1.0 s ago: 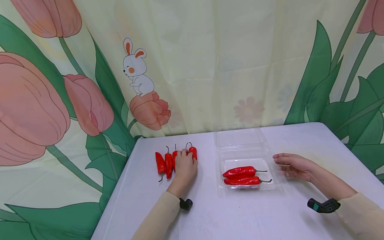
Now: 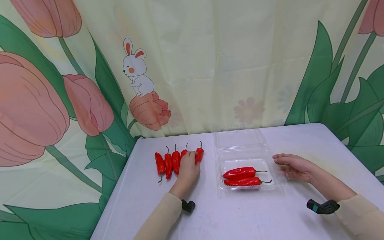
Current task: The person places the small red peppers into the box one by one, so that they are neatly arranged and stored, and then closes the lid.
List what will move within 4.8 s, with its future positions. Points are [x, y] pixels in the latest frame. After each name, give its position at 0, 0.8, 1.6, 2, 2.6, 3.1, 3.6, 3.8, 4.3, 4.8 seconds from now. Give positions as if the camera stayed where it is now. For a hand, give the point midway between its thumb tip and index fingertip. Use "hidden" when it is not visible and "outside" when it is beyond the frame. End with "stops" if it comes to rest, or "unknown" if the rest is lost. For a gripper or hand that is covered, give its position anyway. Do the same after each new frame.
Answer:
small red pepper: [199, 156] [204, 161] [204, 162] [203, 161] [200, 158] [199, 157] [200, 156] [201, 155] [204, 155] [207, 155]

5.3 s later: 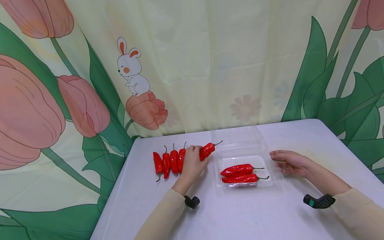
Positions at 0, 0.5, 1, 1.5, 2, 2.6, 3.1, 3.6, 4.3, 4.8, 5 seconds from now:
small red pepper: [206, 151] [209, 150] [212, 151] [215, 150] [219, 150] [225, 150] [228, 151] [233, 154] [238, 158] stops
left hand: [208, 155] [211, 153] [213, 153] [216, 153] [219, 152] [225, 153] [228, 154] [234, 157] [237, 161] stops

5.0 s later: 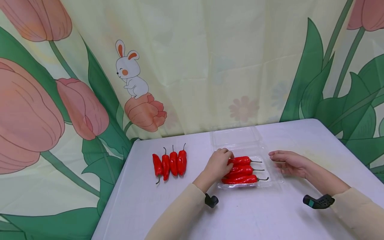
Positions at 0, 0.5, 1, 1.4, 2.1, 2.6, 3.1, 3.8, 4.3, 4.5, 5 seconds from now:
small red pepper: [182, 163] [182, 163] [182, 163] [182, 163] [182, 163] [182, 163] [183, 160] [184, 156] [186, 156] [187, 157] [189, 156]
left hand: [236, 163] [233, 162] [229, 160] [224, 158] [214, 159] [207, 161] [197, 159] [188, 158] [188, 159] [189, 159] [191, 159]

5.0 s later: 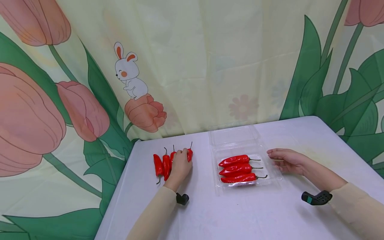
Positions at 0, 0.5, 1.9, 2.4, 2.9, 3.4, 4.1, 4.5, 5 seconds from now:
small red pepper: [189, 156] [190, 156] [196, 152] [200, 153] [205, 155] [207, 155] [217, 156] [223, 157] [233, 162]
left hand: [192, 158] [193, 158] [200, 154] [204, 155] [208, 157] [211, 156] [220, 159] [227, 159] [236, 164]

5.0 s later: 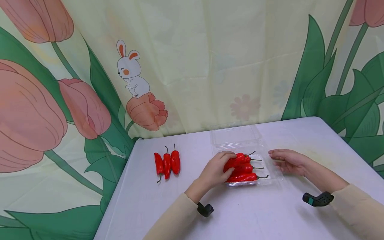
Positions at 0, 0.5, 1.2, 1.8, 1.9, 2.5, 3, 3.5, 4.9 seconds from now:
small red pepper: [235, 161] [240, 168] [241, 173] [241, 171] stops
left hand: [237, 164] [242, 170] [243, 173] [241, 172] [241, 172] [233, 167] [223, 163] [212, 159] [183, 159]

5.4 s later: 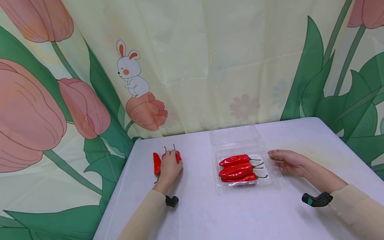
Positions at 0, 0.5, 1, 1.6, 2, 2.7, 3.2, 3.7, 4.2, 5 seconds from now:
small red pepper: [178, 157] [185, 159] [186, 159] [187, 159] [189, 158] [191, 156] [194, 154] [201, 152] [206, 151] [223, 152]
left hand: [181, 159] [189, 161] [189, 161] [189, 160] [191, 158] [193, 158] [195, 156] [202, 154] [207, 152] [223, 153]

